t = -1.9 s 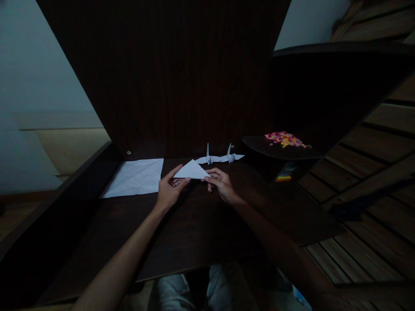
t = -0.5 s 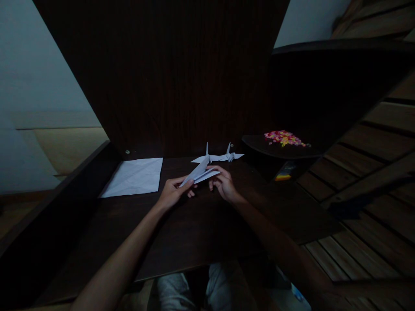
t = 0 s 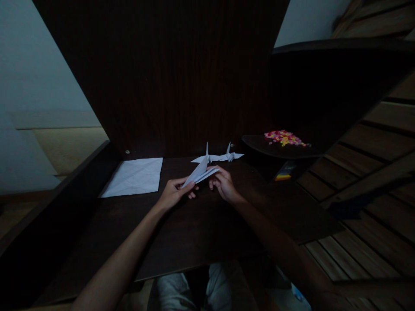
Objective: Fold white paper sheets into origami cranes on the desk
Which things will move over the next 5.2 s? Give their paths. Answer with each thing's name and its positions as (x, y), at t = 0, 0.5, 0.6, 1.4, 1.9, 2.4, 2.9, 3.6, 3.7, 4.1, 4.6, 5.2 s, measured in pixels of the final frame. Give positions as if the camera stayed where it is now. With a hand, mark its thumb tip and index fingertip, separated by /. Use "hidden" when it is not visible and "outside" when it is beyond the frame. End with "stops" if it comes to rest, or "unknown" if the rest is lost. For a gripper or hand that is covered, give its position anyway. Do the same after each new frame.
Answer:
left hand: (196, 184)/(198, 176) (193, 178)/(198, 188) (192, 178)/(197, 188) (193, 182)/(196, 177) (190, 176)/(192, 185) (189, 176)/(185, 171) (186, 175)/(179, 167) (186, 184)/(183, 166) (186, 183)/(183, 164) (188, 186)/(185, 164) (193, 188)/(184, 164) (190, 177)/(184, 165)
right hand: (212, 171)/(208, 170) (209, 170)/(210, 174) (209, 170)/(210, 174) (210, 172)/(208, 173) (205, 179)/(206, 173) stops

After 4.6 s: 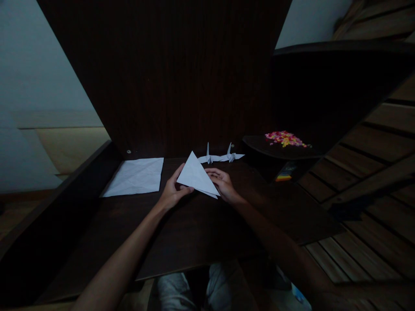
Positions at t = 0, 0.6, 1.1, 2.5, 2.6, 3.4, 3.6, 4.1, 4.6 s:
left hand: (194, 188)/(185, 164) (191, 177)/(185, 165) (180, 169)/(183, 169) (183, 171)/(185, 174) (183, 172)/(185, 174) (192, 179)/(183, 175) (202, 192)/(195, 176) (182, 175)/(178, 174) (174, 169)/(169, 174)
right hand: (206, 178)/(205, 172) (206, 178)/(205, 171) (204, 180)/(205, 166) (204, 180)/(203, 180) (204, 181)/(203, 181) (206, 177)/(209, 182) (204, 177)/(206, 182) (205, 175)/(207, 180) (210, 170)/(215, 179)

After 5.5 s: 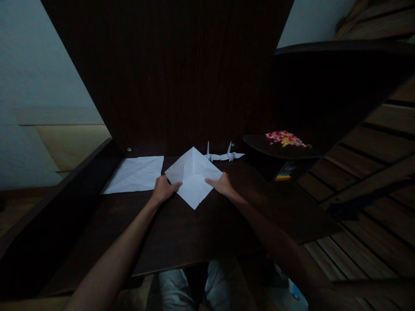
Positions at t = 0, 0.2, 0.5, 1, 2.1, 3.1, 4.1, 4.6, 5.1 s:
white folded origami paper: (194, 176) (194, 176) (194, 176) (196, 176) (191, 181) (188, 181) stops
left hand: (182, 184)/(178, 180) (182, 183)/(178, 178) (183, 185)/(180, 180) (184, 186)/(184, 186) (185, 191)/(188, 189) (178, 183)/(178, 183) (172, 178)/(172, 173) (173, 180)/(170, 171) (180, 177)/(174, 166)
right hand: (206, 181)/(211, 178) (206, 180)/(212, 177) (206, 182)/(211, 177) (206, 182)/(210, 175) (205, 183)/(199, 175) (196, 194)/(193, 179) (194, 195)/(192, 178) unknown

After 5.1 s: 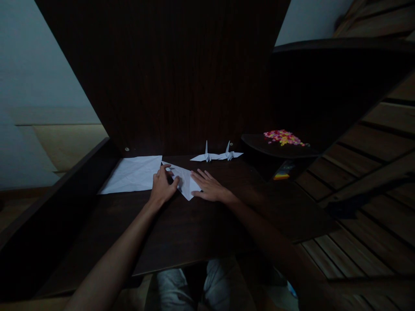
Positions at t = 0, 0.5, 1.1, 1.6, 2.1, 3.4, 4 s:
left hand: (178, 177)/(172, 166) (187, 185)/(181, 162) (191, 190)/(193, 184) (191, 190)/(193, 184) (191, 190)/(193, 185) (190, 185)/(194, 182) (191, 190)/(196, 187)

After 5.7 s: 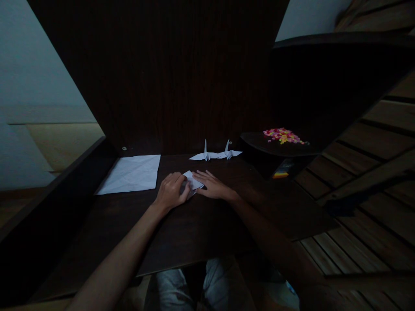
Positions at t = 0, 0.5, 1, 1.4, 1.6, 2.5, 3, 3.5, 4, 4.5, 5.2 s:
left hand: (188, 184)/(187, 183) (193, 192)/(192, 176) (195, 195)/(192, 175) (196, 194)/(192, 174) (197, 194)/(191, 174) (196, 191)/(194, 176) (196, 190)/(195, 175) (193, 181)/(181, 160) (191, 179)/(189, 179) (191, 175)/(192, 179) (188, 173)/(190, 176)
right hand: (195, 192)/(190, 175) (197, 193)/(190, 175) (197, 187)/(189, 176) (195, 189)/(191, 177) (199, 192)/(195, 181) (198, 183)/(196, 180) (197, 181)/(197, 176) (199, 176)/(202, 169) (201, 173)/(206, 166) (200, 173)/(200, 169) (198, 174)/(197, 173)

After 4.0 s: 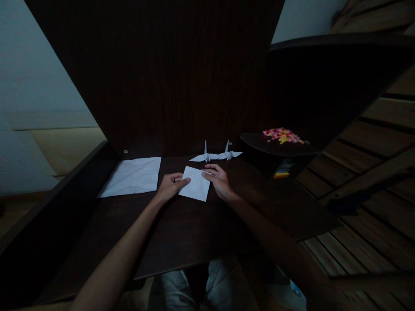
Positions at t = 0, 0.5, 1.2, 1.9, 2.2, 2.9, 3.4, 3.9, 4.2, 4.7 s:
white folded origami paper: (195, 184) (194, 188) (193, 183) (201, 177) (196, 183) (189, 174) (193, 176) (194, 178) stops
left hand: (191, 180)/(190, 180) (192, 177)/(193, 180) (189, 174)/(191, 177) (197, 186)/(194, 178) (194, 182)/(195, 179) (186, 173)/(184, 170) (186, 175)/(181, 167) (190, 179)/(185, 164) stops
right hand: (202, 174)/(206, 167) (200, 174)/(200, 170) (198, 176)/(198, 174) (206, 170)/(205, 170) (198, 180)/(198, 174) (200, 177)/(202, 172) (205, 171)/(205, 170) (204, 172)/(203, 167) stops

